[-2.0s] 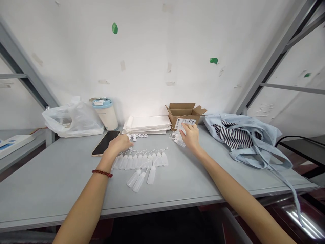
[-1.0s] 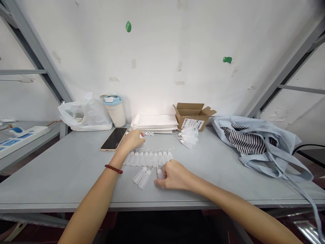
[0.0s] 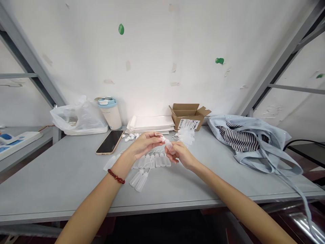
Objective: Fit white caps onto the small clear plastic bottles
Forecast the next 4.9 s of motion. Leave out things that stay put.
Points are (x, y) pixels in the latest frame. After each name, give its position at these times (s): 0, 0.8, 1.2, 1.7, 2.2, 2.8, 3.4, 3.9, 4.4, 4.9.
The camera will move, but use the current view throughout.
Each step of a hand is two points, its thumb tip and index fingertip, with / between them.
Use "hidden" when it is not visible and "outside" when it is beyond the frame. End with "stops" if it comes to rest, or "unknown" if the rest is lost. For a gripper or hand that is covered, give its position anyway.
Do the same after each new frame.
small white cap: (162, 138) (164, 143) (165, 145) (166, 145) (167, 144) (167, 143) (166, 141) stops
left hand: (163, 139)/(163, 138) (166, 144)/(164, 141) (166, 144)/(165, 143) (168, 143)/(168, 145) (170, 146)/(169, 143) (170, 143)/(168, 144) (168, 139)/(166, 149) (169, 139)/(168, 146) (169, 140)/(166, 151) (170, 142)/(167, 150)
right hand: (171, 151)/(167, 153) (166, 147)/(169, 152) (166, 144)/(169, 153) (169, 142)/(171, 151) (169, 142)/(174, 150) (169, 139)/(172, 148) (170, 140)/(168, 142) (170, 139)/(168, 141) (171, 138)/(170, 142) (171, 136)/(175, 143)

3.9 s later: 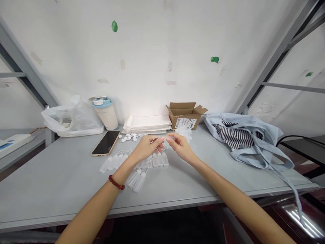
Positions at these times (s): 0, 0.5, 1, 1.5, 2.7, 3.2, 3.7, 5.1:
small clear plastic bottle: (168, 139) (168, 140) (170, 139) (169, 141) (177, 139) hidden hidden hidden
small clear plastic bottle: (139, 182) (139, 182) (139, 182) (139, 182) (139, 182) (138, 184) (141, 185) (162, 139)
small white cap: (164, 139) (165, 140) (166, 140) (166, 141) (174, 136) hidden hidden hidden
small white cap: hidden hidden hidden hidden hidden hidden (141, 141) (155, 138)
left hand: (166, 138)/(165, 146) (166, 140)/(163, 150) (168, 141)/(165, 149) (167, 143)/(161, 153) (137, 140)/(139, 140) (140, 142)/(141, 141) (140, 142)/(141, 142) (157, 138)/(156, 140)
right hand: (167, 138)/(165, 140) (168, 137)/(167, 141) (168, 135)/(172, 142) (167, 136)/(173, 144) (175, 135)/(174, 134) (144, 188)/(138, 183) (141, 191)/(139, 187) (168, 146)/(162, 147)

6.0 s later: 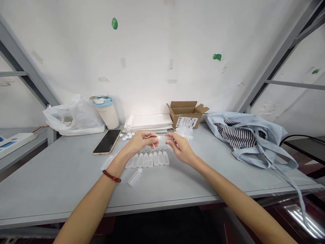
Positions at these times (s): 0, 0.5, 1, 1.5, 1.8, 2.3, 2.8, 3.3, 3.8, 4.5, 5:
small clear plastic bottle: (164, 140) (165, 139) (165, 143) (167, 141) (169, 141) (168, 139) (169, 141) (169, 145) (183, 132) (180, 134) hidden
small white cap: (158, 138) (160, 138) (160, 141) (162, 141) (164, 140) (163, 139) (165, 141) (164, 144) (178, 129) (177, 131) hidden
left hand: (160, 139)/(160, 140) (161, 136)/(160, 143) (163, 138)/(162, 144) (165, 140)/(160, 149) (166, 142)/(162, 149) (165, 137)/(163, 148) (166, 138)/(162, 150) (167, 145)/(161, 155) (144, 131)/(144, 135) (136, 137)/(141, 135) (137, 139)/(141, 137)
right hand: (168, 140)/(165, 138) (168, 140)/(165, 136) (169, 137)/(166, 141) (169, 136)/(166, 140) (169, 134)/(172, 142) (169, 136)/(166, 135) (167, 139)/(168, 146) (167, 140)/(172, 150) (180, 129)/(179, 130) (179, 134)/(179, 129) (150, 169)/(142, 165)

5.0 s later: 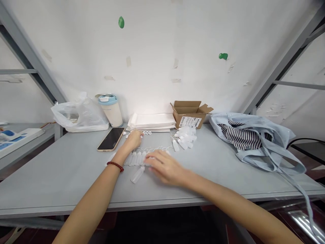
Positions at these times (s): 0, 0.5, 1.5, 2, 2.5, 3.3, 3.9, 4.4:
small clear plastic bottle: (137, 175) (143, 175) (153, 176) (166, 145) (167, 145) (166, 143) (168, 140) (165, 140)
small white cap: hidden hidden hidden (151, 135) (160, 141) (161, 141) (164, 139) (160, 139)
left hand: (140, 137)/(143, 135) (140, 138)/(144, 135) (141, 138)/(144, 137) (153, 133)/(155, 136) (162, 139)/(161, 144) (165, 137)/(156, 146) (167, 138)/(166, 141) (163, 135)/(158, 144)
right hand: (153, 167)/(145, 163) (142, 190)/(135, 183) (153, 180)/(164, 182) (165, 147)/(172, 152) (165, 145)/(169, 151) (166, 144)/(164, 144) (168, 136)/(169, 145) (167, 141)/(165, 139)

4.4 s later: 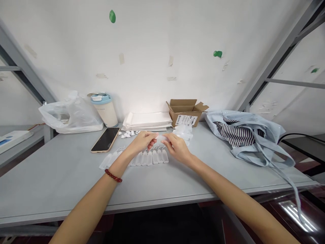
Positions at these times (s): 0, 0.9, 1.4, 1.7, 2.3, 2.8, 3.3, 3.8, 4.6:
small clear plastic bottle: (161, 139) (162, 140) (164, 139) (167, 136) (166, 138) (169, 134) (182, 128) (182, 130) hidden
small white cap: (156, 138) (158, 139) (161, 138) (162, 136) (163, 138) (164, 131) (177, 125) (178, 128) hidden
left hand: (159, 134)/(155, 143) (162, 137)/(156, 146) (163, 138)/(157, 148) (166, 139)/(156, 146) (164, 138)/(156, 148) (150, 132)/(148, 138) unknown
right hand: (163, 141)/(162, 138) (163, 139)/(161, 141) (165, 138)/(162, 140) (169, 132)/(172, 141) (166, 134)/(170, 143) (168, 131)/(170, 139) (182, 127)/(179, 123) (183, 128)/(180, 125) (167, 156)/(175, 158)

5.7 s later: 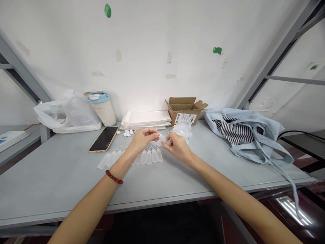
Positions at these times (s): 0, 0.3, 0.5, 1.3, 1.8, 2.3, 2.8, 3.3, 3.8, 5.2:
small clear plastic bottle: (164, 139) (164, 138) (162, 139) (164, 137) (165, 136) (165, 138) (165, 136) (164, 137) (164, 137) (183, 127)
small white cap: (159, 136) (158, 137) (157, 137) (158, 136) (160, 135) (160, 137) (160, 135) (159, 137) (160, 137) (178, 123)
left hand: (162, 133)/(159, 133) (161, 134)/(158, 135) (161, 134)/(157, 139) (160, 131)/(158, 140) (162, 136)/(162, 139) (162, 135)/(160, 143) (162, 134)/(162, 138) (161, 131)/(160, 139) (164, 133)/(157, 145) (124, 133)/(129, 129)
right hand: (164, 142)/(167, 142) (165, 141)/(166, 140) (166, 140)/(165, 141) (166, 138)/(167, 138) (167, 137)/(168, 137) (165, 139)/(165, 136) (166, 135)/(165, 135) (167, 137)/(164, 137) (165, 138)/(161, 137) (182, 123)/(178, 121)

